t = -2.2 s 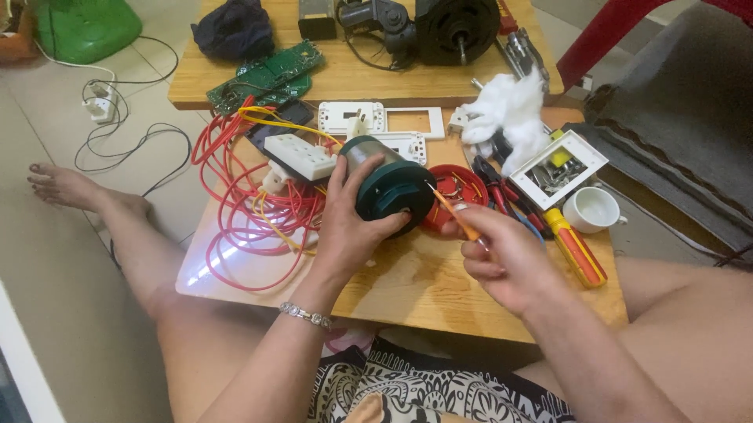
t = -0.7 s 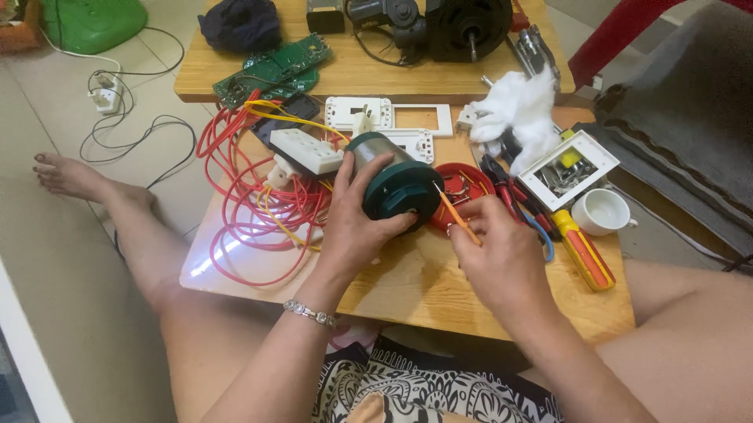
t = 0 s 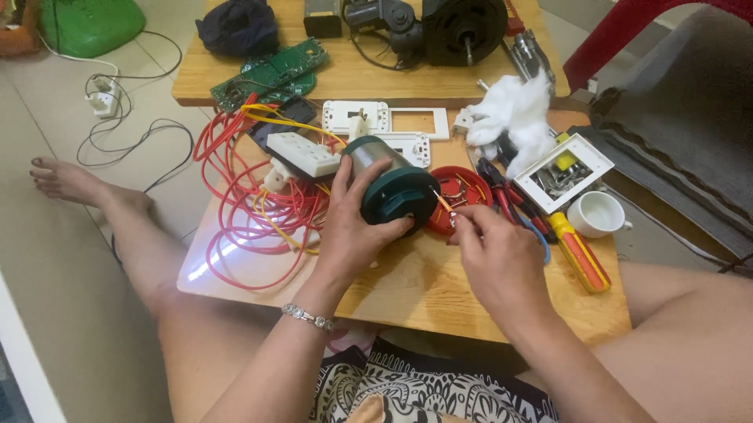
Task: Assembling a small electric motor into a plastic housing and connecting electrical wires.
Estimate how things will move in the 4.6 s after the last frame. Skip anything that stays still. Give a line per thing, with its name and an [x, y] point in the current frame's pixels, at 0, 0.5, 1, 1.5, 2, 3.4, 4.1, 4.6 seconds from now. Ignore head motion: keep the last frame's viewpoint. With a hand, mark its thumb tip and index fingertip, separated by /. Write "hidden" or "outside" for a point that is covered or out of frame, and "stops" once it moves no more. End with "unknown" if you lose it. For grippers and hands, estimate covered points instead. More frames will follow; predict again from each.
small orange screwdriver: [452, 213] [463, 228] [460, 222] [459, 227] [477, 216] [477, 200] [477, 206] [478, 225]
left hand: [412, 220]/[384, 155] [413, 221]/[386, 156] [413, 220]/[385, 156] [416, 221]/[388, 157] [419, 201]/[375, 147] [416, 182]/[360, 147] [426, 206]/[369, 150] [422, 221]/[375, 156]
right hand: [458, 220]/[451, 219] [460, 208]/[456, 214] [470, 220]/[462, 214] [457, 216]/[444, 212] [452, 215]/[456, 214] [441, 203]/[445, 184] [455, 220]/[451, 186] [478, 247]/[476, 208]

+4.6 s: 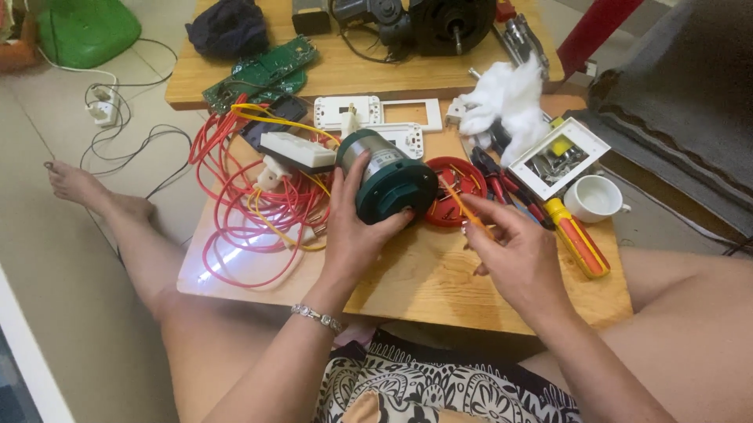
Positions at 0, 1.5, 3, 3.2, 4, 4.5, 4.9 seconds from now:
small orange screwdriver: [468, 211] [452, 210] [454, 226] [451, 222] [449, 220] [450, 221] [447, 215]
right hand: [469, 233]/[466, 195] [464, 227]/[455, 202] [445, 238]/[454, 221] [461, 237]/[459, 229] [442, 229]/[450, 221] [461, 224]/[453, 221] [450, 224]/[443, 219]

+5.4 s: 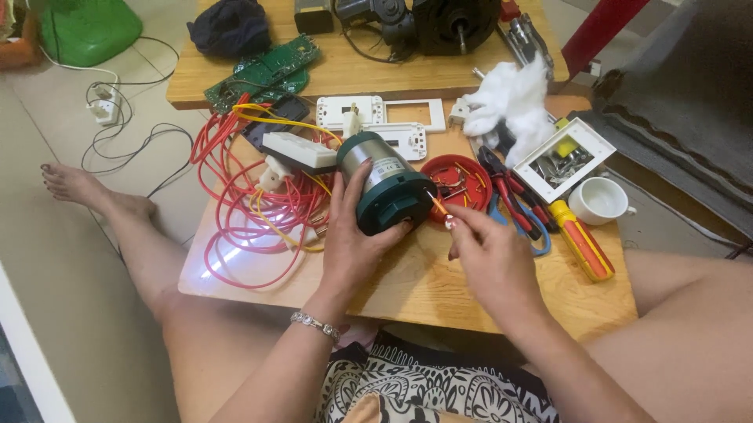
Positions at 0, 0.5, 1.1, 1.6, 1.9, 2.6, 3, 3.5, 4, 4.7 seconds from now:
green and silver electric motor: [386, 182] [383, 183] [383, 182] [388, 180] [391, 182] [391, 186] [391, 187] [407, 191] [411, 190] [380, 182]
small orange screwdriver: [447, 215] [449, 224] [445, 212] [451, 221] [452, 220] [452, 222] [455, 227] [464, 210] [465, 207] [493, 207]
left hand: [413, 224]/[367, 157] [410, 223]/[364, 158] [412, 221]/[366, 156] [417, 223]/[374, 156] [416, 225]/[379, 157] [414, 229]/[380, 161] [420, 229]/[378, 161] [435, 213]/[367, 161] [444, 208]/[363, 169] [400, 200]/[341, 146]
right hand: [452, 229]/[443, 214] [443, 238]/[439, 214] [454, 225]/[441, 216] [441, 229]/[441, 221] [456, 232]/[452, 221] [449, 237]/[448, 226] [469, 222]/[442, 214] [442, 208]/[456, 206] [440, 199]/[444, 200] [471, 217]/[475, 212]

